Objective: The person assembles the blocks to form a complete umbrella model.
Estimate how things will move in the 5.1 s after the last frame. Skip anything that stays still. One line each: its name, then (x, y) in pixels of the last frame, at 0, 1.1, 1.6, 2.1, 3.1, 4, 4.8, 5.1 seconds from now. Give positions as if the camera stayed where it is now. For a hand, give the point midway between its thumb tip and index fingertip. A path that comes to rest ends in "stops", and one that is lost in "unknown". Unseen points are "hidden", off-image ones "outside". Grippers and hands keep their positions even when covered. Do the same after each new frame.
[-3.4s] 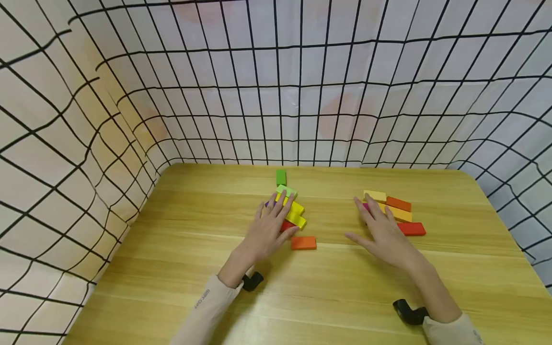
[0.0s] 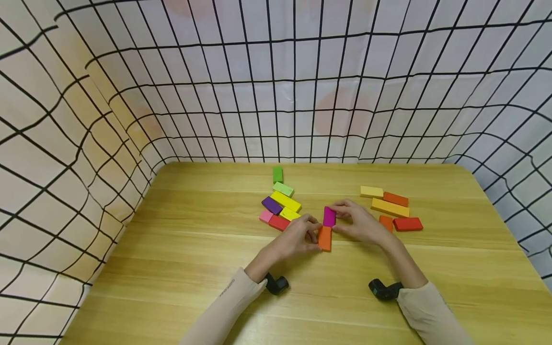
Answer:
orange block: (386, 223) (386, 223) (386, 223) (386, 223) (386, 223) (386, 223) (378, 228) (372, 228)
right hand: (333, 218) (330, 215) (329, 216) (332, 214) (332, 214) (367, 211) (378, 229) (373, 229)

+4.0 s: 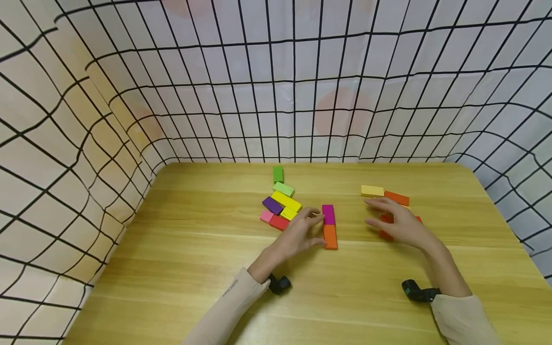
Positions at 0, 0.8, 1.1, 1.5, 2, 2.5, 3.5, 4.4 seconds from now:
orange block: (386, 225) (379, 227) (374, 227) (361, 236) (342, 253) (336, 257) (332, 255) (331, 256)
right hand: (368, 211) (379, 229) (374, 228) (361, 237) (343, 253) (338, 256) (339, 257) (330, 227)

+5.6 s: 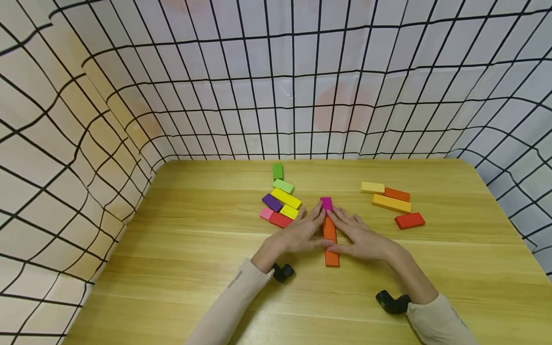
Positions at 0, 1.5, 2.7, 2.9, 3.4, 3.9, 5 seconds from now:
long amber block: (392, 203) (389, 202) (343, 196) stops
left hand: (333, 225) (334, 237) unknown
right hand: (332, 228) (385, 201) (339, 195) (339, 195) (339, 196) (339, 194) (330, 222)

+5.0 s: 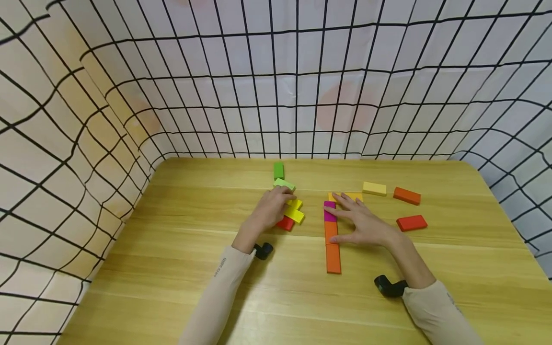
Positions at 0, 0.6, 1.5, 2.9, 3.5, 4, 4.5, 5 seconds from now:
long yellow block: (292, 202) (289, 203) (305, 194) (314, 196) stops
left hand: (295, 202) (292, 203) (311, 194) (323, 196) (330, 199) (343, 226) unknown

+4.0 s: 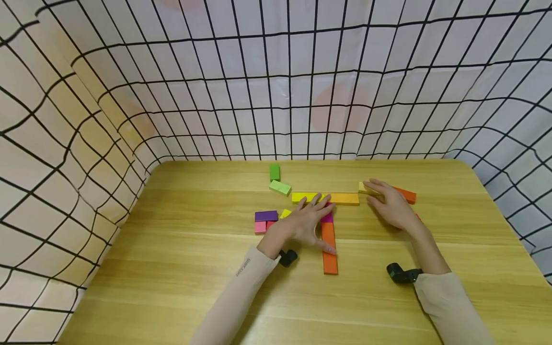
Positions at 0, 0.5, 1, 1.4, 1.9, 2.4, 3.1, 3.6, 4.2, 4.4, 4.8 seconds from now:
red-orange block: (407, 196) (407, 196) (407, 196) (407, 196) (407, 196) (407, 196) (407, 196) (407, 196) (399, 193) (399, 193) (389, 193)
right hand: (367, 190) (367, 192) (365, 196) (369, 194) (366, 192) (365, 193) (366, 197) (369, 194) (401, 189) (400, 191) (390, 192)

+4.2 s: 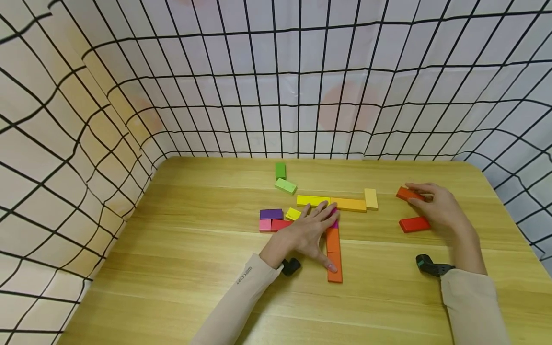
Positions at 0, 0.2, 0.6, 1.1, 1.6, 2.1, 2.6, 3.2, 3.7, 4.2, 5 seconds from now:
red-orange block: (409, 195) (409, 195) (398, 195) (394, 197) (391, 196) (388, 194) (377, 181) (363, 177) stops
right hand: (409, 191) (408, 193) (397, 194) (395, 196) (391, 192) (387, 193) (379, 180) (365, 176) stops

